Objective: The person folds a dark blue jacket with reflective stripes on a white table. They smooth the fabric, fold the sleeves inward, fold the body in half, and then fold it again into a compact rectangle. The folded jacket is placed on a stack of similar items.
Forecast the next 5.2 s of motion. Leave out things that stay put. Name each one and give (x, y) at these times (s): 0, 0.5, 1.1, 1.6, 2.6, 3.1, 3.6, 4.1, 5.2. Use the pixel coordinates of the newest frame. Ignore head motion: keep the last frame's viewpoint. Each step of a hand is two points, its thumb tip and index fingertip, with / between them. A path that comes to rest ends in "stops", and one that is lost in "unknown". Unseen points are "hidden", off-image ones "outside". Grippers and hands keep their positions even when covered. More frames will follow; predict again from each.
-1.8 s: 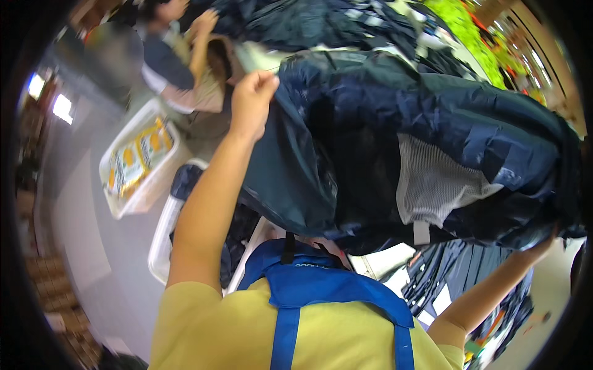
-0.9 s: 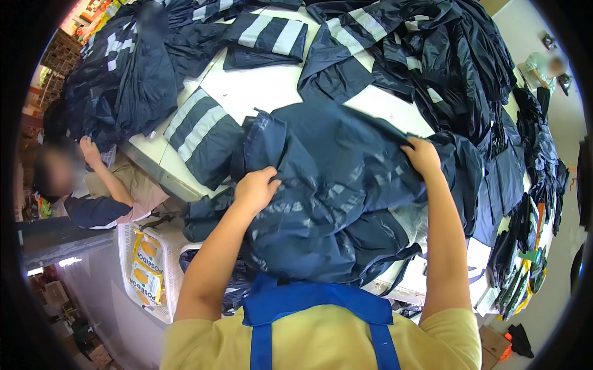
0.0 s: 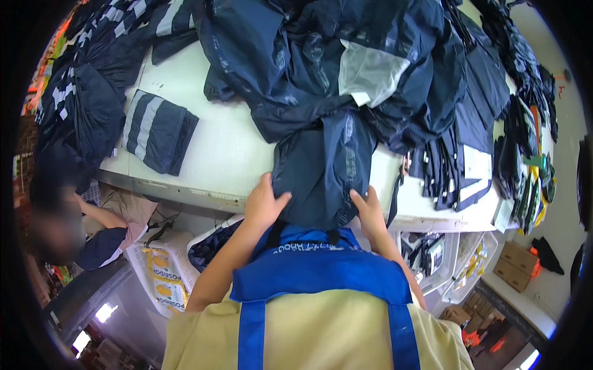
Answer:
dark blue rain jacket with mesh lining: (329, 79) (335, 73) (343, 60) (342, 62) (341, 28) (305, 11) (276, 21) (290, 22) (319, 61)
long dark fabric strip: hidden hidden (283, 168) (365, 233) (565, 148) (512, 140) (409, 136) (425, 177) (425, 177)
left hand: (288, 192)/(273, 178) (285, 169)/(279, 180) (229, 176)/(225, 176) (282, 323)/(286, 319) (318, 52)/(318, 44) unknown
right hand: (353, 193)/(361, 183) (394, 205)/(426, 161) (462, 139)/(471, 118) (447, 150)/(459, 136) unknown

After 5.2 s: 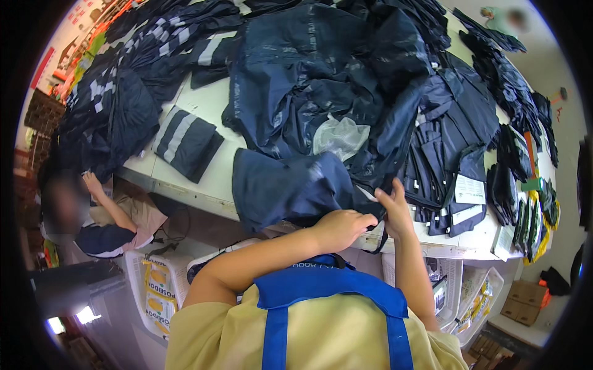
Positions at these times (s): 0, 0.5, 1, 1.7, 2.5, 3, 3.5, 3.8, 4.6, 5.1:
dark blue rain jacket with mesh lining: (324, 106) (311, 57) (296, 41) (330, 129) (330, 129) (330, 129) (330, 129) (330, 129) (330, 129) (296, 142)
long dark fabric strip: (412, 202) (412, 202) (473, 146) (507, 233) (487, 337) (430, 313) (395, 272) (414, 255) hidden hidden
left hand: (366, 235)/(375, 223) outside unknown
right hand: (381, 191)/(394, 172) (364, 180)/(376, 160) (556, 172)/(553, 164) (555, 296)/(554, 290) unknown

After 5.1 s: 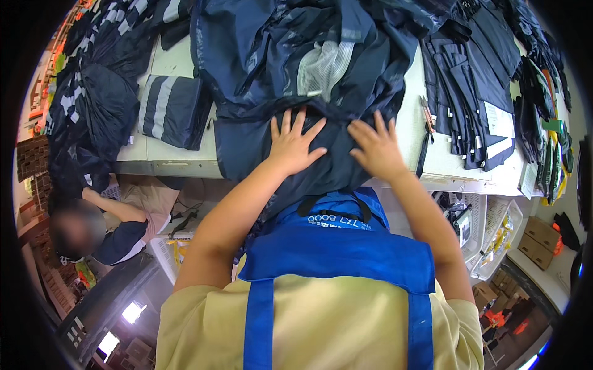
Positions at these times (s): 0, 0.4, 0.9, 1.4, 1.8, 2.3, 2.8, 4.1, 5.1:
dark blue rain jacket with mesh lining: (306, 74) (315, 62) (318, 70) (306, 63) (318, 71) (325, 70) (327, 76) (328, 56) (316, 55)
left hand: (323, 149)/(324, 120) (348, 105)/(346, 79) (285, 90)/(296, 96) (341, 117)/(347, 117) (351, 156)/(338, 129) (333, 202)/(322, 199) (280, 166)/(285, 160) (369, 159)/(371, 130) (352, 162)/(364, 138)
right hand: (358, 150)/(353, 126) (377, 129)/(378, 105) (353, 164)/(352, 156) (375, 169)/(364, 144) (372, 194)/(358, 159) (439, 155)/(432, 152) (428, 150)/(437, 134) (416, 150)/(427, 145) (384, 173)/(368, 157)

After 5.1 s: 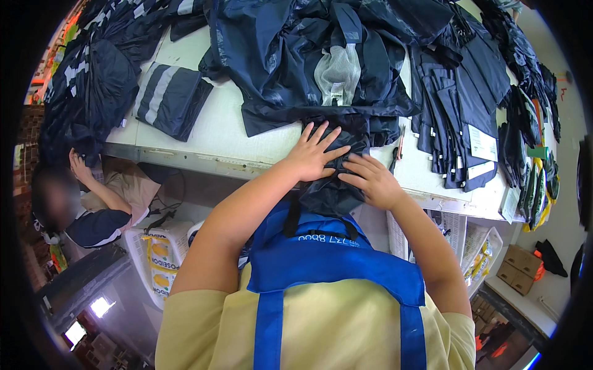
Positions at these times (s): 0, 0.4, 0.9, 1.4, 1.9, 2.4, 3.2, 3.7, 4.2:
dark blue rain jacket with mesh lining: (310, 65) (309, 58) (310, 59) (311, 58) (308, 54) (309, 48) stops
left hand: (333, 171)/(347, 149) (331, 166)/(331, 151) (325, 154)/(324, 151) (328, 148)/(328, 136) (328, 139)/(329, 127) (317, 117)/(318, 105) (298, 108)/(301, 107) (363, 120)/(364, 112) (369, 123)/(362, 121)
right hand: (364, 183)/(349, 167) (348, 148)/(360, 142) (341, 166)/(338, 149) (341, 151)/(336, 128) (345, 134)/(346, 112) (348, 116)/(350, 104) (363, 111)/(364, 104) (381, 116)/(382, 105) (380, 119)/(377, 115)

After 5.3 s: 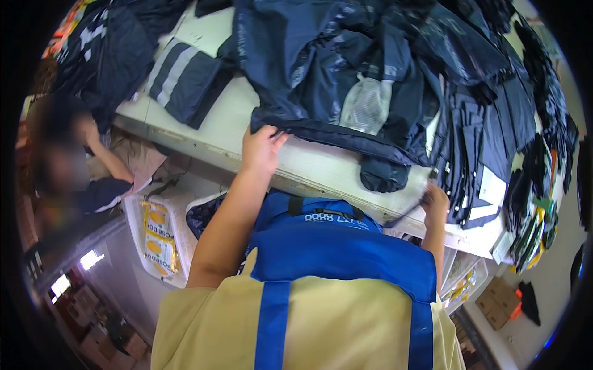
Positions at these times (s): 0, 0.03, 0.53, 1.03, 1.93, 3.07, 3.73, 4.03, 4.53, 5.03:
dark blue rain jacket with mesh lining: (343, 79) (342, 78) (343, 77) (343, 71) (359, 68) (361, 54) (333, 48) (327, 64) (347, 61) (372, 56)
thread snips on a dark lanyard: (432, 185) (435, 190) (372, 130) (333, 127) (359, 138) (399, 124) (417, 123) (340, 120) (368, 165) (381, 183)
left hand: (273, 126)/(270, 114) (274, 128)/(268, 111) (299, 162)/(297, 131) (311, 165)/(317, 139) (330, 171)/(345, 154) (348, 162)/(357, 140) (272, 108)/(289, 94) (286, 162)/(296, 147) (333, 122)/(329, 87) (329, 79)/(332, 33)
right hand: (434, 187)/(433, 188) (440, 189)/(436, 190) (385, 143)/(384, 117) (352, 137)/(347, 116) (380, 152)/(381, 133) (398, 127)/(397, 131) (386, 134)/(380, 123) (318, 129)/(314, 109) (372, 132)/(355, 130) (394, 150)/(378, 171)

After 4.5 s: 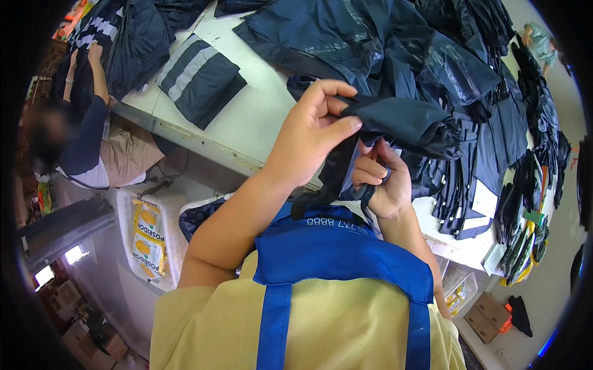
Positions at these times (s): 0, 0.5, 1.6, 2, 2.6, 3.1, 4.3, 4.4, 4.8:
dark blue rain jacket with mesh lining: (371, 74) (395, 72) (405, 77) stops
thread snips on a dark lanyard: (382, 166) (393, 182) (427, 180) (455, 163) (425, 178) (418, 173) (418, 176) (415, 174) (437, 181)
left hand: (358, 125)/(355, 95) (362, 86)/(363, 49) (398, 150)/(400, 169) (393, 143)/(398, 162) (387, 140)/(401, 148) (390, 144)/(402, 156) (388, 144)/(400, 156) (388, 145)/(399, 159) (378, 135)/(398, 138)
right hand: (384, 139)/(371, 136) (404, 155)/(391, 172) (399, 167)/(415, 150) (426, 160)/(421, 163) (412, 188)/(432, 172) (406, 185)/(425, 166) (405, 186)/(428, 171) (404, 185)/(427, 169) (420, 192)/(438, 176)

